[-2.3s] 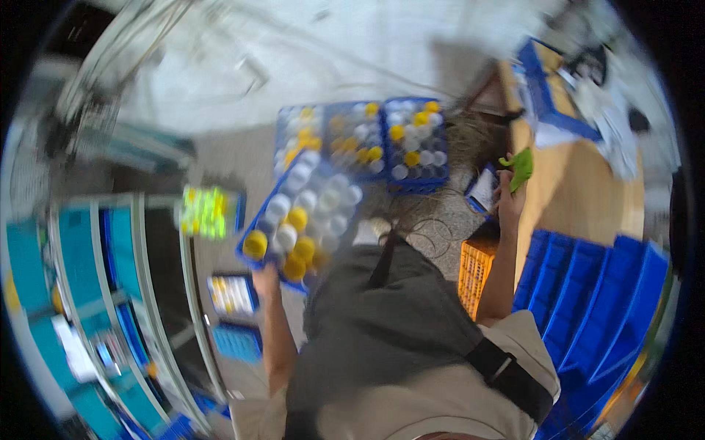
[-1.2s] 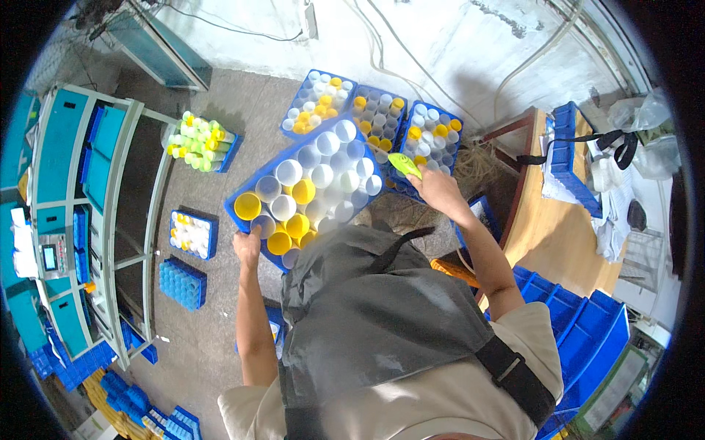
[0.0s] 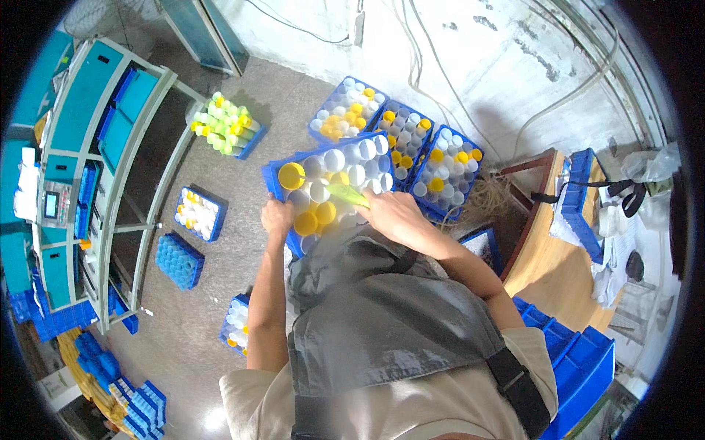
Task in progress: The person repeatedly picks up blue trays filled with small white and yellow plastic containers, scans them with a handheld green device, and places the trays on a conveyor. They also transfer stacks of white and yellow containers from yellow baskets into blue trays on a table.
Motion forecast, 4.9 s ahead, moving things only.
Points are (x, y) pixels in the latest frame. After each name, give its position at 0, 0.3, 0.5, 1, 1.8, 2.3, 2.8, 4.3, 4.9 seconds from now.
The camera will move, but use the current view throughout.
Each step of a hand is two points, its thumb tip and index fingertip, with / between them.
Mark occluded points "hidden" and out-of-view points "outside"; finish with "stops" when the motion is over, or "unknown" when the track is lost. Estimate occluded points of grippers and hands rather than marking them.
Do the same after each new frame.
blue tray of white and yellow cups: (331, 189) (328, 185) (330, 185) (319, 181) (311, 178) (308, 177) (278, 185) (130, 163) (102, 134)
green air blow gun: (348, 195) (352, 209) (356, 218) (380, 207) (413, 187) (384, 213) (357, 219) (208, 100) (179, 102)
left hand: (285, 203)/(273, 200) (282, 199)/(273, 199) (283, 200)/(276, 200) (275, 207)/(269, 214) (262, 217)/(261, 218) (263, 212)/(259, 218) (250, 227)/(247, 233) (127, 185)/(130, 184) (76, 134)/(76, 141)
right hand: (363, 211)/(372, 199) (365, 222)/(376, 214) (368, 230)/(378, 223) (388, 219)/(400, 215) (419, 197)/(429, 194) (393, 224)/(405, 219) (366, 232)/(377, 220) (205, 103)/(219, 103) (177, 110)/(185, 94)

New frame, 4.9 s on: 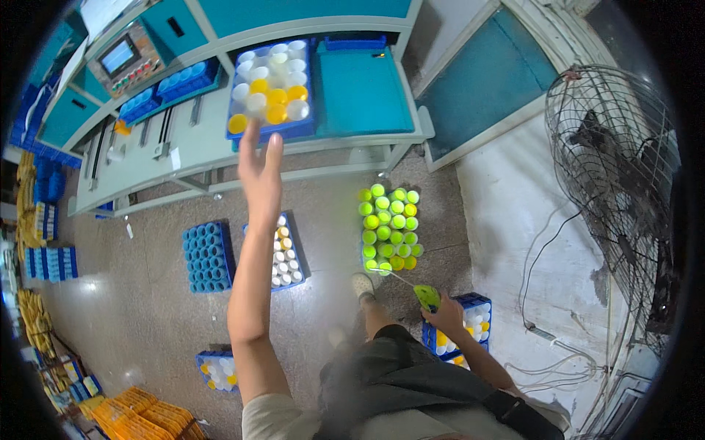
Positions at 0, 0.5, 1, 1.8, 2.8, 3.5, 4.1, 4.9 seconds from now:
green air blow gun: (427, 297) (280, 372) (244, 379) (253, 351) outside outside outside outside
blue tray of mostly white cups: (218, 371) (218, 371) (218, 371) (225, 373) (258, 383) (329, 393) (334, 387) (361, 391)
right hand: (422, 313)/(439, 293) (276, 391)/(273, 375) (253, 394)/(251, 386) (251, 357)/(259, 353) outside outside outside outside

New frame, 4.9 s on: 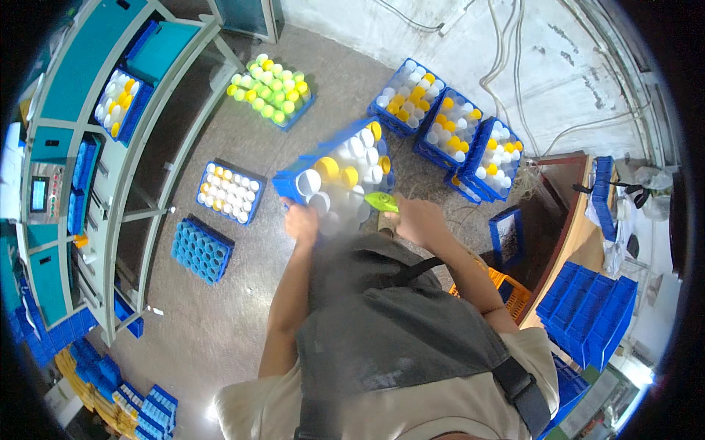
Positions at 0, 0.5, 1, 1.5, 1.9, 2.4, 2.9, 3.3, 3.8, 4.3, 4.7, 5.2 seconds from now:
green air blow gun: (381, 202) (422, 243) (451, 191) (463, 169) (462, 190) (451, 215) (430, 235) (411, 246) (324, 215) (272, 120) (243, 61) (260, 26)
blue tray of mostly white cups: (336, 176) (361, 186) (363, 183) (363, 174) (363, 176) (357, 175) (344, 179) (325, 184) (267, 190) (218, 189) (185, 142) (175, 53)
left hand: (307, 208)/(280, 202) (326, 221)/(310, 220) (329, 230)/(319, 235) (322, 233)/(316, 234) (321, 231)/(315, 230) (321, 227)/(315, 231) (313, 226)/(305, 230) (301, 230)/(295, 235) (253, 238)/(254, 243) (201, 242)/(201, 243) (167, 199)/(168, 202) (179, 79)/(180, 80)
right hand: (389, 217)/(400, 207) (431, 251)/(434, 237) (457, 200)/(462, 194) (467, 180)/(473, 175) (466, 201)/(473, 198) (458, 226)/(461, 219) (440, 244)/(442, 233) (420, 255)/(422, 239) (335, 221)/(346, 204) (277, 126)/(285, 110) (250, 62)/(257, 53) (259, 29)/(271, 23)

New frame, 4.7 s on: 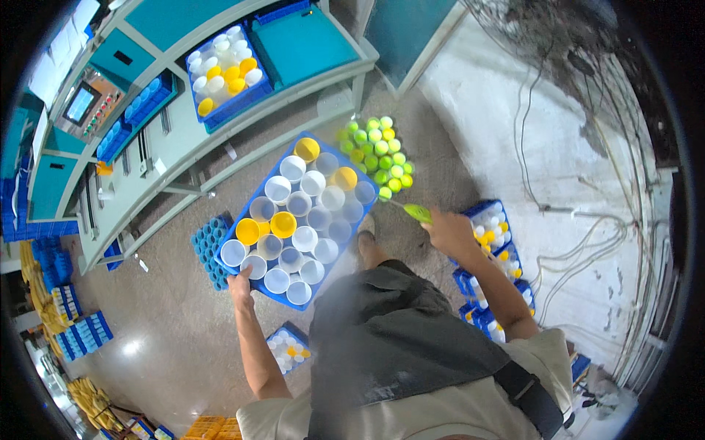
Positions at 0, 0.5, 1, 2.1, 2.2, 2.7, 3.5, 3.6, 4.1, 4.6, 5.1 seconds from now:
green air blow gun: (418, 213) (442, 164) (376, 134) (338, 103) (347, 110) (403, 269) (492, 428) (512, 403) hidden hidden hidden
blue tray of mostly white cups: (297, 220) (320, 76) (288, 24) (288, 24) (288, 24) (288, 24) (288, 24) (288, 24) (288, 24) (288, 24) hidden
left hand: (251, 265)/(246, 261) (311, 115)/(310, 114) (258, 71)/(267, 79) (107, 111)/(100, 115) (135, 89)/(133, 89) (359, 176)/(370, 172) (467, 401)/(468, 397) (496, 392)/(497, 389) (511, 413)/(512, 411) outside outside
right hand: (426, 226)/(434, 217) (442, 172)/(452, 168) (373, 136)/(383, 139) (331, 105)/(342, 107) (335, 114)/(353, 113) (390, 270)/(408, 277) (480, 427)/(476, 429) (474, 425)/(470, 428) (353, 390)/(345, 384) (324, 412)/(320, 406) outside

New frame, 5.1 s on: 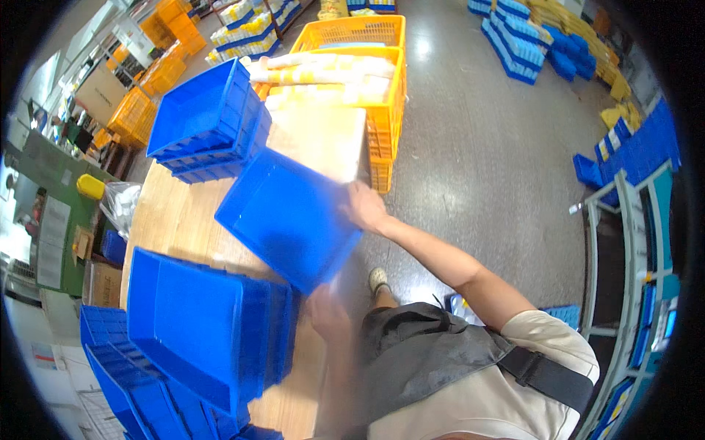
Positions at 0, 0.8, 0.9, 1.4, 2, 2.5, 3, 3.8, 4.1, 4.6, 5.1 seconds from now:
blue plastic tray: (291, 218) (317, 132) (332, 147) (330, 125) (324, 103) (311, 29) stops
long stack of white and yellow cups: (319, 75) (319, 75) (319, 75) (319, 75) (303, 77) (302, 77) (322, 120) (387, 147) (375, 129) (382, 140) (398, 142)
left hand: (331, 298)/(323, 288) (319, 204)/(309, 219) (331, 194)/(321, 204) (340, 180)/(328, 194) (330, 169)/(318, 180) (289, 116)/(275, 117) (263, 50)/(271, 54) (314, 89)/(327, 81) (302, 97)/(313, 89) (308, 111)/(320, 106) (316, 90)/(330, 88)
right hand: (345, 210)/(351, 192) (339, 108)/(329, 110) (327, 102)/(323, 101) (301, 102)/(297, 118) (339, 77)/(336, 65) (356, 74)/(352, 64) (399, 19)/(380, 44) (300, 104)/(303, 120) (294, 106)/(297, 127) (297, 109)/(302, 129) (312, 102)/(319, 118)

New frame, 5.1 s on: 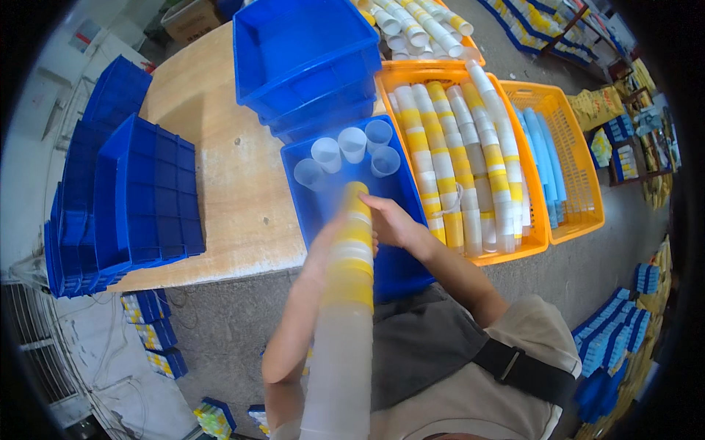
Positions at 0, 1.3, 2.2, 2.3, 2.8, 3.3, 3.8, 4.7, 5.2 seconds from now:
long stack of white and yellow cups: (346, 308) (329, 316) (314, 342) (321, 346) (347, 355) (362, 362) (396, 362) (374, 374) (378, 328)
yellow plastic cup: (356, 195) (369, 172) stops
translucent plastic cup: hidden hidden hidden (372, 235) (410, 218) stops
yellow plastic cup: hidden hidden hidden (342, 268) (388, 234) stops
left hand: (342, 208)/(365, 219) (323, 244)/(355, 256) (299, 289)/(329, 296) (307, 290)/(339, 297) (325, 304)/(353, 306) (332, 323)/(357, 319) (380, 321)/(401, 316) (367, 336)/(388, 323) (357, 319)/(361, 299)
right hand: (364, 186)/(345, 203) (368, 208)/(347, 221) (344, 245)/(329, 247) (368, 240)/(354, 234) (362, 255)/(342, 267) (356, 276)/(344, 293) (391, 268)/(377, 281) (384, 264)/(368, 266) (403, 306)/(396, 285)

